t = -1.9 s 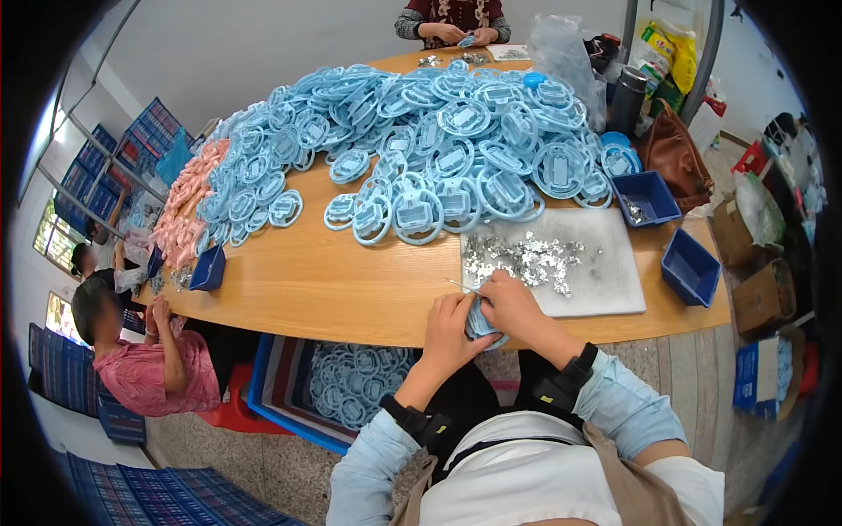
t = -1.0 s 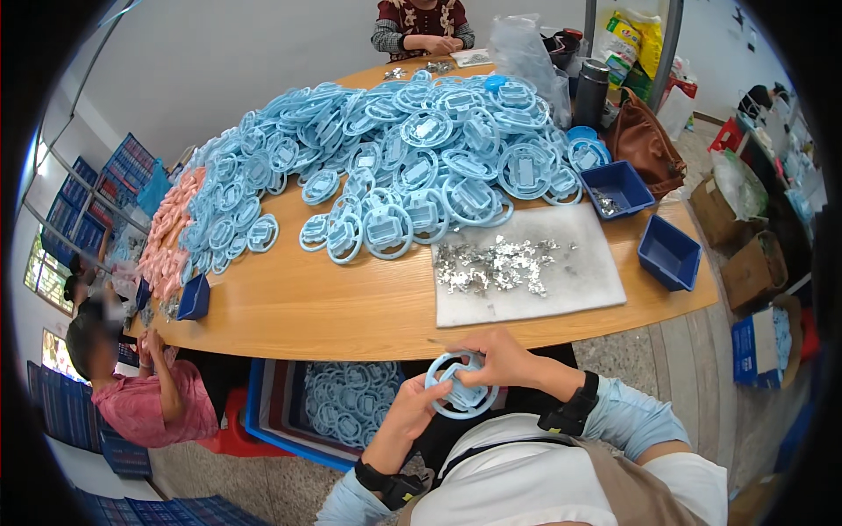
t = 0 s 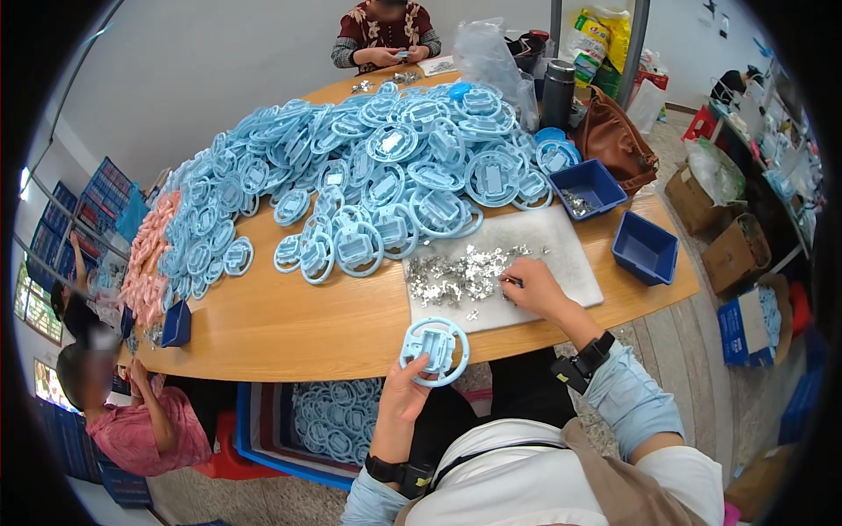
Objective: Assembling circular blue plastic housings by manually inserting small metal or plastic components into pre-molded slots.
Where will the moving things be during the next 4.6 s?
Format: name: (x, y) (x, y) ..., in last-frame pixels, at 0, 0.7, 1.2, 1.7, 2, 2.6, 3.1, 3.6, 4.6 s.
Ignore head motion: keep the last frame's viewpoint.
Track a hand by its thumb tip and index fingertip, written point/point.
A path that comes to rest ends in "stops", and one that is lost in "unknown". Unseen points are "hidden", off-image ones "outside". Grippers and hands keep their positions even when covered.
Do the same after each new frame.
light blue circular plastic housing: (434, 351) (450, 337) (452, 343) (449, 347) (443, 345) (439, 338) (439, 334) (448, 352) (462, 344)
thin metal hand tool: (510, 280) (486, 293) (427, 323) (417, 334) (416, 335) hidden hidden (473, 324) (512, 290)
left hand: (424, 356)/(423, 339) (444, 346)/(438, 326) (450, 349)/(441, 328) (445, 350)/(438, 329) (425, 339)/(426, 324) (421, 335)/(423, 323) (426, 334)/(425, 321) (428, 345)/(439, 337) (442, 327)/(450, 324)
right hand: (506, 284)/(505, 282) (476, 303)/(476, 297) (450, 331)/(444, 324) (451, 335)/(449, 330) (445, 339)/(441, 331) (458, 350)/(441, 329) (462, 355)/(442, 329) (472, 330)/(464, 321) (501, 298)/(501, 291)

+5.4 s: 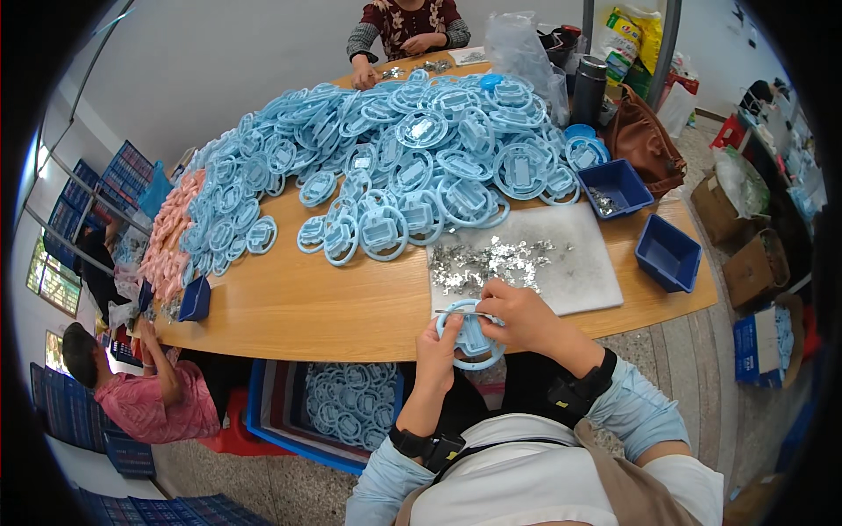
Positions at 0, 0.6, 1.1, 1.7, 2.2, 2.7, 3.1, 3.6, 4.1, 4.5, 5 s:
light blue circular plastic housing: (470, 334) (469, 336) (445, 353) (356, 389) hidden hidden hidden hidden hidden hidden hidden
thin metal hand tool: (460, 313) (484, 301) (443, 311) (417, 349) (452, 351) (434, 303) (306, 310) (288, 283) (288, 286) (289, 297) (284, 298)
left hand: (457, 314)/(464, 313) (451, 319)/(459, 317) (426, 340)/(435, 331) (342, 400)/(349, 402) (365, 403)/(367, 402) (328, 390)/(332, 388) (250, 312)/(256, 317) (206, 263)/(198, 269) (234, 242)/(227, 249) (264, 229)/(264, 232) (233, 230)/(218, 238)
right hand: (483, 323)/(487, 316) (477, 323)/(477, 303) (444, 347)/(443, 320) (421, 366)/(416, 349) (459, 359)/(454, 350) (443, 309)/(438, 304) (322, 296)/(308, 293) (296, 277)/(280, 273) (297, 279)/(281, 275) (296, 289)/(277, 289) (292, 290)/(275, 288)

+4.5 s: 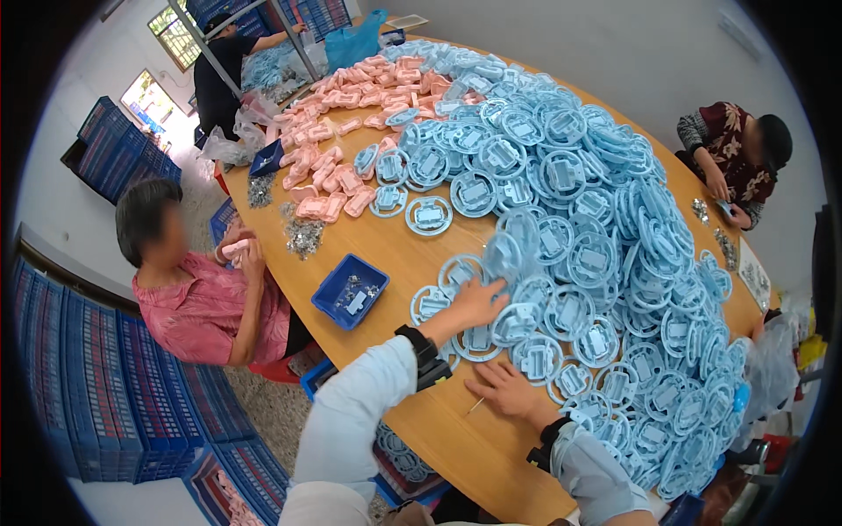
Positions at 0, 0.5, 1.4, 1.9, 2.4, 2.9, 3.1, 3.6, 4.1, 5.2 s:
thin metal hand tool: (478, 404) (475, 404) (474, 404) (470, 407) (472, 420) (475, 423) (475, 419) (478, 453) (507, 506) hidden
left hand: (504, 296)/(494, 282) (446, 215)/(416, 193) (422, 223)/(407, 201) (479, 263)/(466, 239) (509, 258)/(497, 233) (545, 221)/(529, 187) (550, 252)/(538, 213) (562, 311)/(548, 266) (444, 304)/(430, 279) (461, 403)/(432, 375)
right hand: (489, 396)/(471, 382) (486, 397)/(470, 381) (485, 395)/(470, 378) (481, 396)/(468, 380) (488, 411)/(473, 393) (492, 413)/(472, 394) (489, 410)/(472, 392) (491, 441)/(477, 427) (512, 497)/(497, 488) (549, 390)/(549, 369)

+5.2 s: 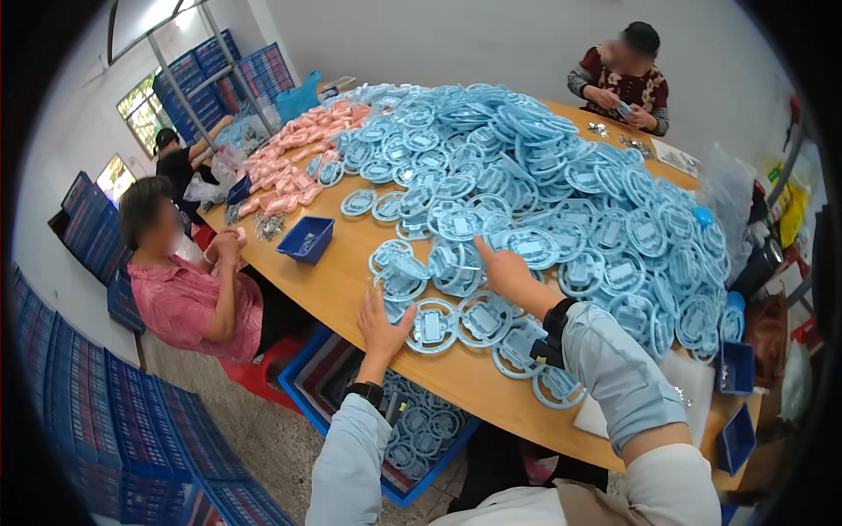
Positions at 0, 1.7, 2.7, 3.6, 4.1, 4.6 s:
clear plastic bag: hidden (439, 191) (481, 213) (423, 437) (402, 460) (435, 478)
left hand: (414, 311)/(379, 284) (415, 308)/(381, 287) (400, 281)/(378, 266) (397, 316)/(408, 298) (419, 336)/(410, 308) (394, 338)/(396, 318)
right hand: (492, 270)/(481, 248) (506, 147)/(508, 155) (538, 233)/(526, 236) (539, 305)/(529, 313) (529, 323)/(519, 330) (520, 333)/(508, 339)

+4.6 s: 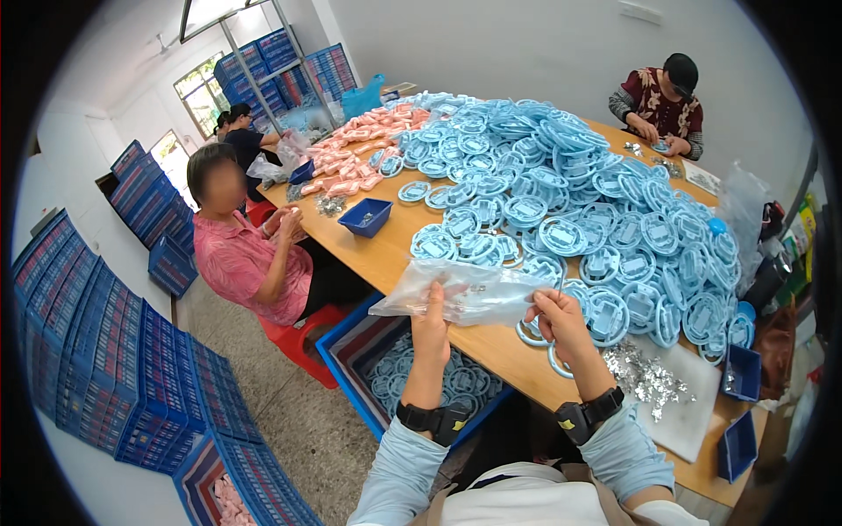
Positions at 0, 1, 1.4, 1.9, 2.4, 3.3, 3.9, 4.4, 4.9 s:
clear plastic bag: (463, 292) (405, 243) (390, 176) stops
handful of small metal clips: hidden hidden hidden hidden hidden (471, 211) (449, 220) (449, 217) hidden
left hand: (438, 285)/(440, 273) (372, 245)/(383, 246) (413, 207)/(419, 218) (474, 246)/(472, 247) (485, 240)/(493, 232) (477, 211)/(474, 213) (441, 209)/(446, 213) (442, 211)/(451, 212) (478, 235)/(470, 237)
right hand: (539, 295)/(529, 301) (522, 391)/(507, 366) (519, 391)/(504, 367) (518, 396)/(503, 370) (517, 396)/(503, 371) (518, 392)/(504, 370) stops

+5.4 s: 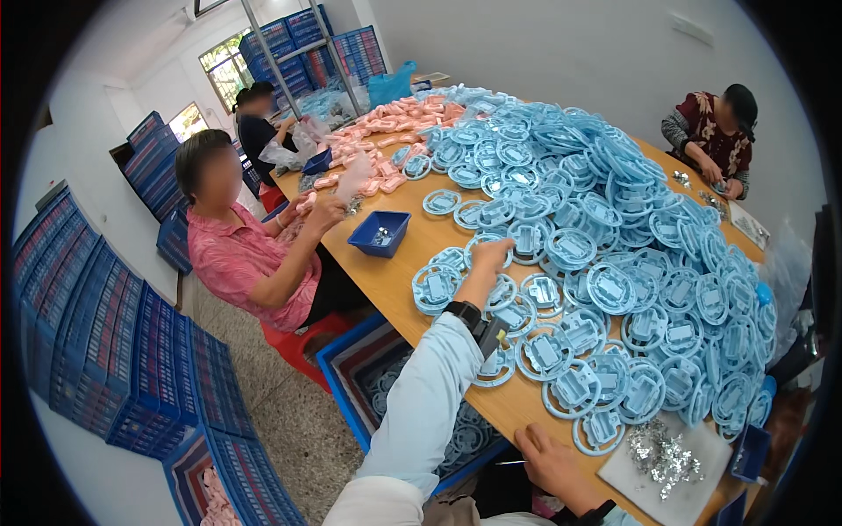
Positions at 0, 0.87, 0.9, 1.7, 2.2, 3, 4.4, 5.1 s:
left hand: (510, 247)/(508, 248) (381, 246)/(411, 232) (379, 242)/(408, 229) (553, 278)/(542, 269) (533, 256)/(531, 250) (527, 262)/(538, 250) (498, 220)/(494, 221) (448, 247)/(433, 234)

